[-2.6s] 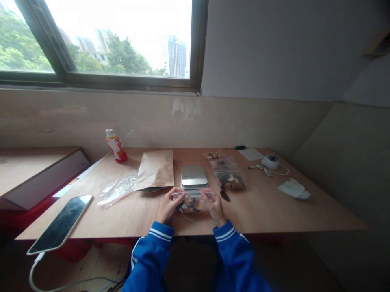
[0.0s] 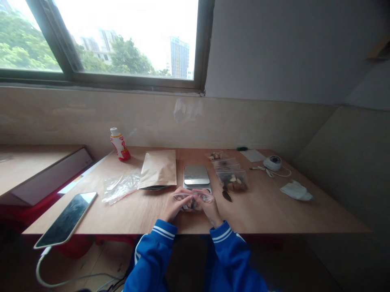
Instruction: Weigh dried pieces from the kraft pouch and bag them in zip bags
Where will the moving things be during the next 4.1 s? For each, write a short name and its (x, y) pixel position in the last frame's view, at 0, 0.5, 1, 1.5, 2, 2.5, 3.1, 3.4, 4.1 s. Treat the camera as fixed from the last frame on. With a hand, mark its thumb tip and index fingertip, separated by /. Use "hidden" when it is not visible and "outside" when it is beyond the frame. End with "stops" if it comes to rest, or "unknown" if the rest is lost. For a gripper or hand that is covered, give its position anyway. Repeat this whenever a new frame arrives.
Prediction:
clear zip bag of dried pieces: (193, 201) (191, 202) (192, 202) (192, 201) (194, 202) (216, 192) (233, 183) (233, 183) (244, 195)
left hand: (192, 196)/(191, 195) (192, 196)/(192, 197) (184, 188)/(189, 195) (171, 184)/(187, 193) (166, 185)/(188, 189) (171, 185)/(186, 192) stops
right hand: (195, 195)/(193, 192) (195, 195)/(195, 197) (203, 190)/(194, 193) (210, 189)/(201, 193) (218, 186)/(208, 192) unknown

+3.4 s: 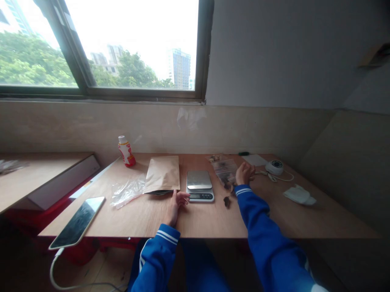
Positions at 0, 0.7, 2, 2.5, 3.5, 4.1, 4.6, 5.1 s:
clear zip bag of dried pieces: (235, 187) (246, 200) (241, 191) stops
kraft paper pouch: (163, 175) (163, 175) (163, 175) (163, 175) (166, 183) (171, 185) (172, 183) (170, 180)
dark oblong dried piece: (227, 202) (227, 202) (202, 181) (200, 176) stops
small bunch of brown dried pieces: hidden hidden hidden hidden hidden hidden (169, 202) (196, 190)
left hand: (177, 190)/(189, 197) (177, 190)/(190, 197) (178, 190)/(182, 204) (174, 193)/(177, 190) (154, 183)/(155, 180) (164, 193)/(165, 188) (165, 194)/(166, 189) (162, 189)/(164, 184)
right hand: (244, 164)/(243, 164) (257, 201)/(246, 191) (204, 181)/(201, 177) (202, 216)/(195, 215) (163, 208)/(156, 206) unknown

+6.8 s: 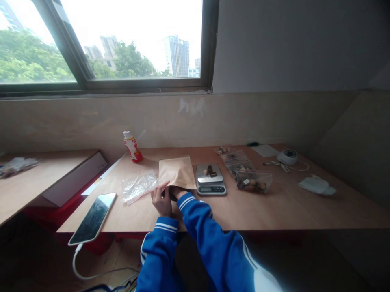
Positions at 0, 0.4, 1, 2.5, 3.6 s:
small bunch of brown and pale dried pieces: hidden hidden (176, 194) (202, 180) (212, 179)

